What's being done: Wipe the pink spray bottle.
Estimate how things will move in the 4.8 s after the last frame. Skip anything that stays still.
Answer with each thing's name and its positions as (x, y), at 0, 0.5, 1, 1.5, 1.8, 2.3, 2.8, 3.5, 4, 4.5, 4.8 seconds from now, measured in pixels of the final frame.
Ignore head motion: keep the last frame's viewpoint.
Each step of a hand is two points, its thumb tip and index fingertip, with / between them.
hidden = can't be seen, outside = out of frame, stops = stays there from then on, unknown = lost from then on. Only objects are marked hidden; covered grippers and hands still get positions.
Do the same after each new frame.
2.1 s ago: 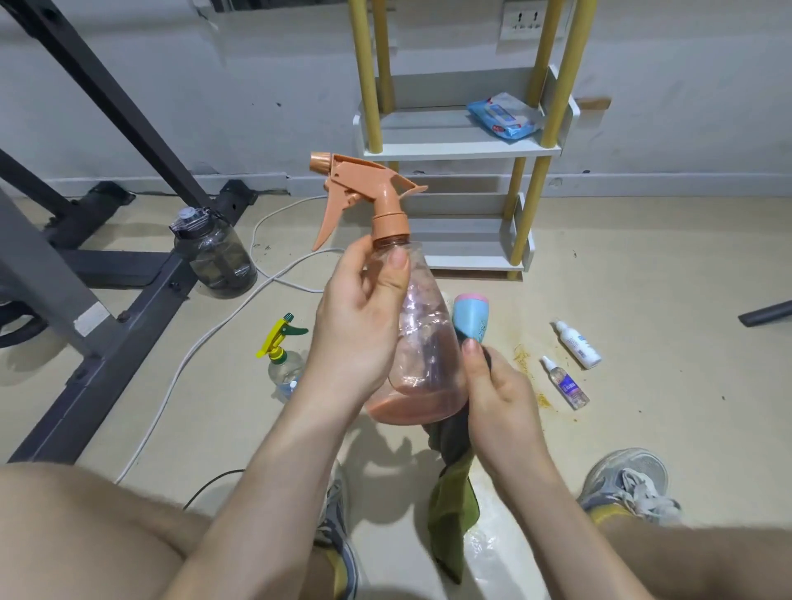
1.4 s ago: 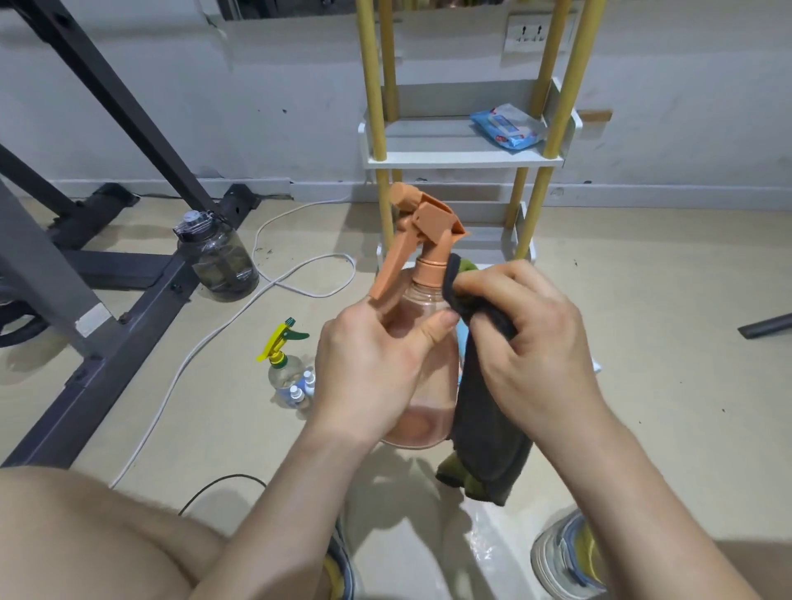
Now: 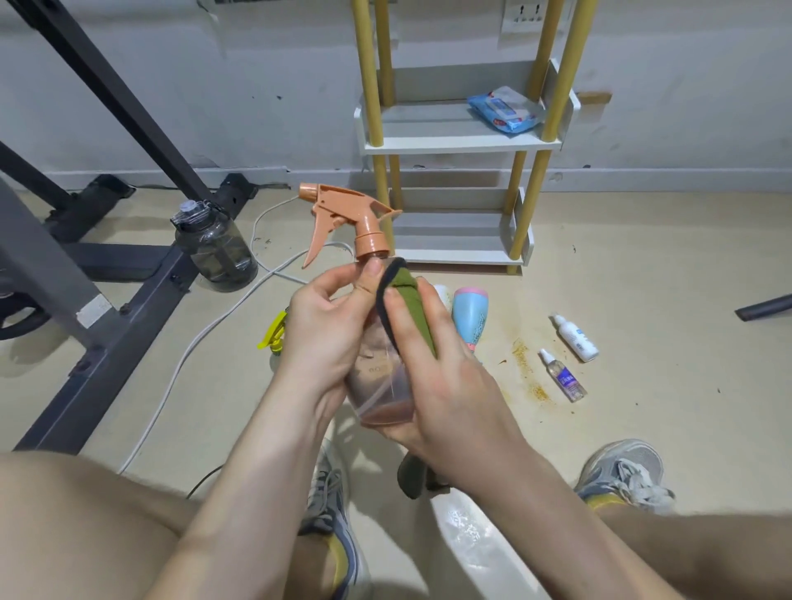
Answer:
pink spray bottle: (375, 322) (392, 277) (392, 273) (390, 258) (402, 263) (455, 293) (411, 249) (462, 305) (428, 273) (401, 251) (448, 286)
green and gray cloth: (411, 334) (435, 381) (437, 369) (431, 377) (436, 377) (431, 426) (454, 309) (478, 398) (451, 365) (430, 399) (433, 402)
left hand: (377, 260)/(384, 263) (409, 290)/(385, 258) (383, 284)/(403, 269) (401, 278)/(376, 244) (438, 293)/(387, 245) (450, 342)/(460, 274) (448, 331)/(399, 255) (490, 376)/(476, 304) (463, 323)/(438, 262) (424, 276)/(392, 239) (456, 309)/(427, 256)
right hand: (366, 420)/(391, 286) (396, 313)/(407, 257) (403, 288)/(400, 267) (408, 279)/(404, 245) (422, 281)/(416, 260) (450, 283)/(439, 279) (414, 313)/(408, 283) (465, 216)/(462, 205) (437, 257)/(423, 222) (413, 281)/(409, 232) (434, 277)/(441, 249)

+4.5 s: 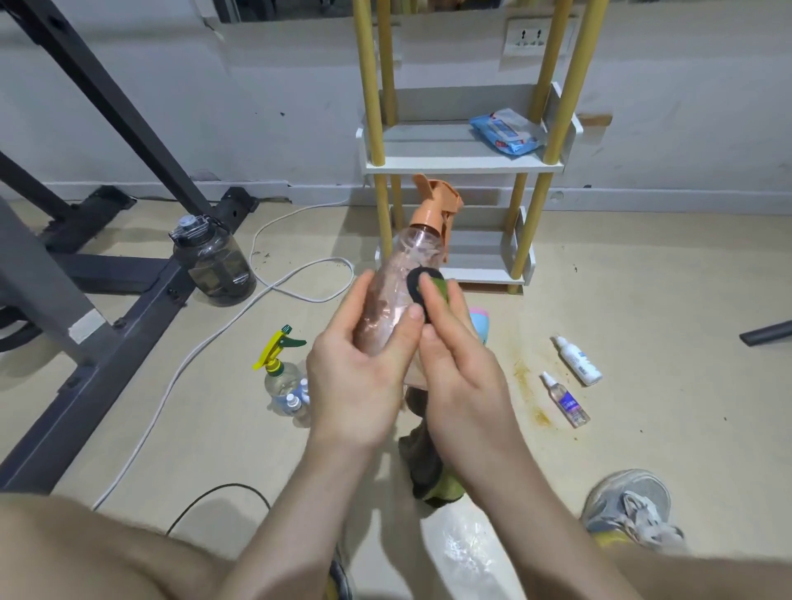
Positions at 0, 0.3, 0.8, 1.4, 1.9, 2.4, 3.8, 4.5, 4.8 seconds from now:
pink spray bottle: (401, 285) (449, 323) (436, 312) (411, 289) (402, 314) (348, 289) (399, 317) (545, 262) (530, 259)
green and gray cloth: (429, 445) (432, 447) (447, 436) (432, 429) (440, 443) (428, 344) (428, 459) (442, 394) (478, 362)
left hand: (424, 313)/(392, 270) (458, 349)/(428, 289) (448, 324)/(426, 280) (424, 303)/(413, 277) (438, 321)/(436, 301) (333, 248)/(388, 270) (414, 287)/(414, 290) (397, 319)/(394, 344) (523, 341)/(520, 291)
right hand: (412, 319)/(409, 265) (435, 314)/(442, 281) (441, 281)/(423, 247) (447, 292)/(443, 254) (420, 291)/(408, 267) (369, 350)/(395, 290) (404, 270)/(370, 289) (540, 303)/(517, 253) (511, 252)/(504, 251)

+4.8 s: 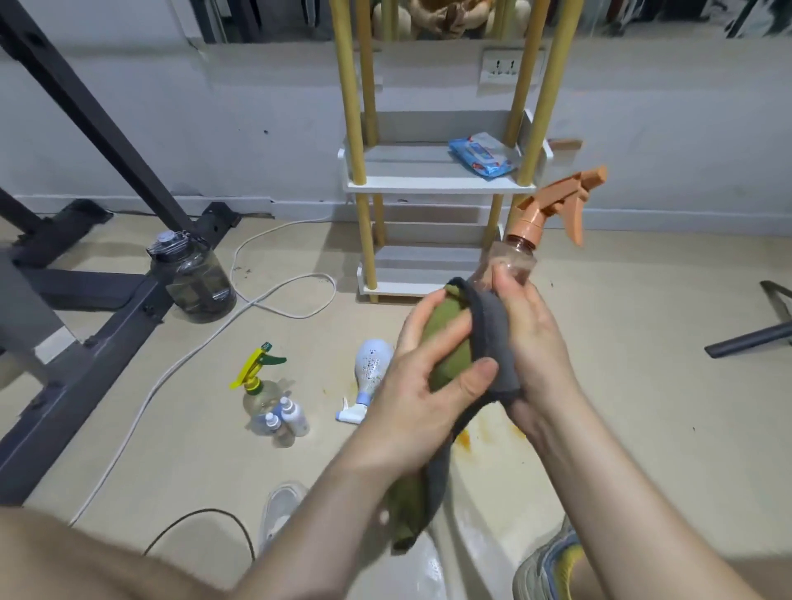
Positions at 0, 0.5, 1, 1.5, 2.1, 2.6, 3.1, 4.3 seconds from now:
pink spray bottle: (501, 278) (472, 308) (425, 315) (367, 289) (440, 314) (515, 357) (519, 328) (473, 373)
green and gray cloth: (452, 377) (427, 428) (436, 409) (402, 391) (425, 398) (406, 430) (470, 390) (423, 418)
left hand: (493, 357)/(491, 309) (425, 292)/(450, 308) (456, 306)/(448, 304) (395, 276)/(389, 283) (456, 386)/(433, 319) (364, 346)/(408, 309) (511, 419)/(471, 329) (491, 405)/(492, 382)
right hand: (483, 271)/(477, 270) (430, 300)/(445, 286) (414, 309)/(438, 280) (382, 378)/(421, 304) (433, 301)/(451, 256) (505, 268)/(508, 275) (499, 281)/(504, 302) (458, 267)/(454, 285)

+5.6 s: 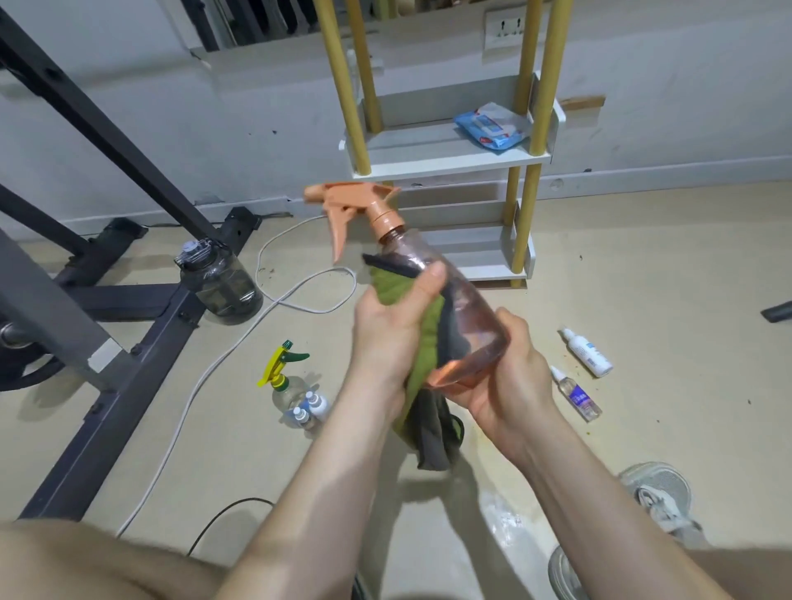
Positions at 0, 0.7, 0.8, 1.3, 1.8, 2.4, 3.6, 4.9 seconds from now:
pink spray bottle: (433, 287) (473, 378) (467, 385) (476, 419) (458, 399) (453, 417) (387, 439) (346, 414)
green and gray cloth: (418, 359) (396, 398) (367, 376) (417, 326) (378, 382) (373, 410) (331, 362) (372, 491)
left hand: (444, 273)/(436, 273) (368, 317)/(382, 329) (313, 296)/(327, 297) (423, 304)/(422, 303) (380, 267)/(391, 301) (385, 326)/(404, 321) (340, 354)/(328, 353) (355, 484)/(371, 470)
right hand: (487, 309)/(449, 320) (436, 329)/(452, 338) (431, 325)/(442, 344) (402, 367)/(421, 355) (391, 369)/(419, 359) (380, 405)/(411, 383) (345, 386)/(365, 394) (325, 405)/(334, 400)

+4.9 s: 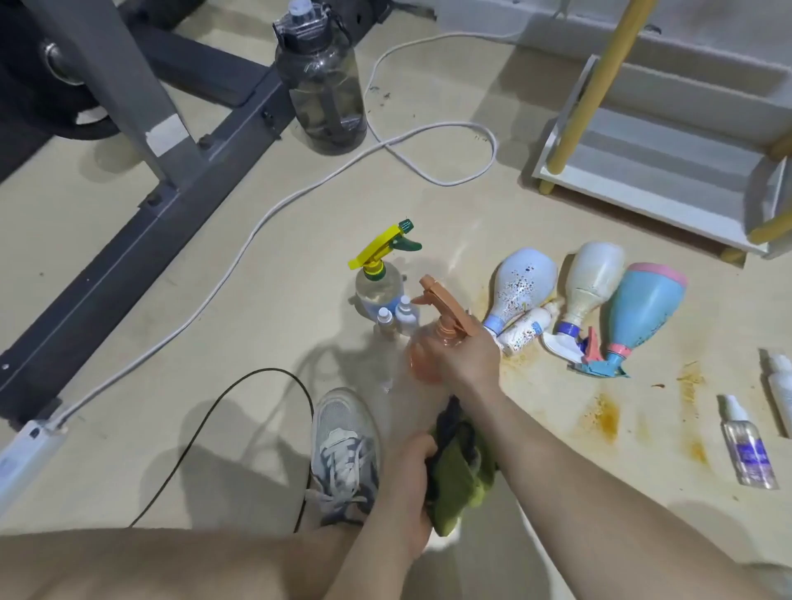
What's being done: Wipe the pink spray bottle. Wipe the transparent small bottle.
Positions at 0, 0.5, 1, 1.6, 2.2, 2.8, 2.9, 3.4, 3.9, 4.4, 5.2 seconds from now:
pink spray bottle: (438, 340) (422, 330) stops
green and gray cloth: (458, 470) (470, 429) (743, 476) (751, 479) (631, 444) (583, 431) (590, 429) (692, 437) outside outside outside
small transparent bottle with purple label: (747, 447) (747, 447) (747, 447) (747, 447) (747, 447) (747, 447) (752, 440) (790, 391) outside outside outside
left hand: (437, 450)/(463, 442) (450, 384)/(488, 405) (649, 251)/(697, 303) (758, 423)/(688, 418) (706, 438)/(691, 448) (648, 431)/(648, 437) (648, 423)/(661, 426) outside outside outside (746, 419)/(786, 454)
right hand: (425, 328)/(435, 323) (465, 339)/(444, 382) outside outside outside (665, 439)/(662, 431) (669, 429)/(662, 428) outside/(766, 386) outside outside unknown

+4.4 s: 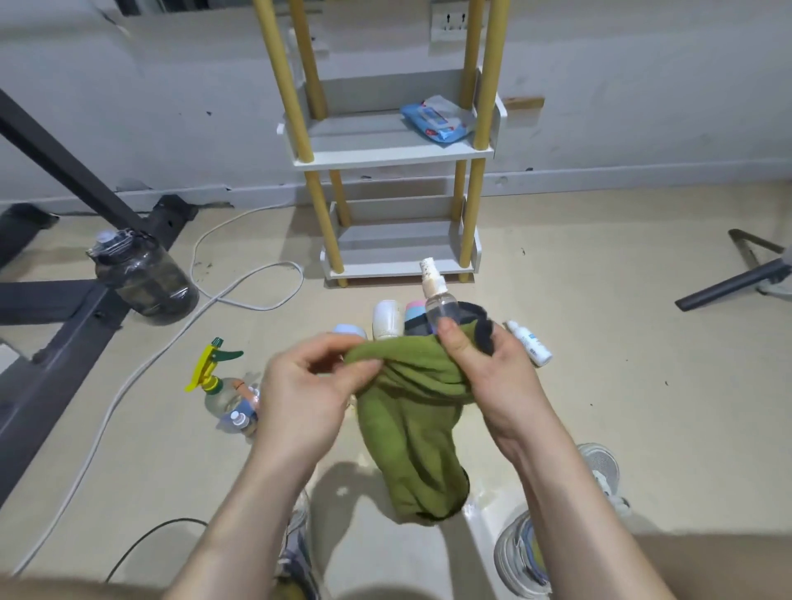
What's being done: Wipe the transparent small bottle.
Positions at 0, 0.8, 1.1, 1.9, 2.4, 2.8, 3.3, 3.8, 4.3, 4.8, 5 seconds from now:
green and gray cloth: (415, 408) (396, 394) (392, 436) (365, 412) (366, 405) (371, 394) (358, 395) (360, 441) (368, 449) (378, 375) (393, 395)
small transparent bottle with purple label: (442, 309) (389, 314) (442, 329) (404, 383) (408, 355) (412, 354) (436, 378) (414, 380) (412, 392) (437, 399) (454, 371)
left hand: (381, 360)/(379, 351) (332, 347)/(349, 352) (364, 357)/(374, 363) (384, 335)/(388, 302) (361, 305)/(380, 315) (376, 314)/(387, 322) (345, 304)/(369, 285) (379, 332)/(387, 357) (386, 355)/(386, 356) (351, 324)/(343, 292) (337, 366)/(349, 322)
right hand: (437, 312)/(426, 320) (459, 294)/(443, 302) (412, 326)/(417, 321) (394, 333)/(386, 357) (381, 354)/(385, 354) (396, 367)/(397, 356) (399, 355)/(407, 354) (397, 399)/(389, 367) (395, 415)/(384, 380) (417, 382)/(407, 360) (431, 365)/(429, 334)

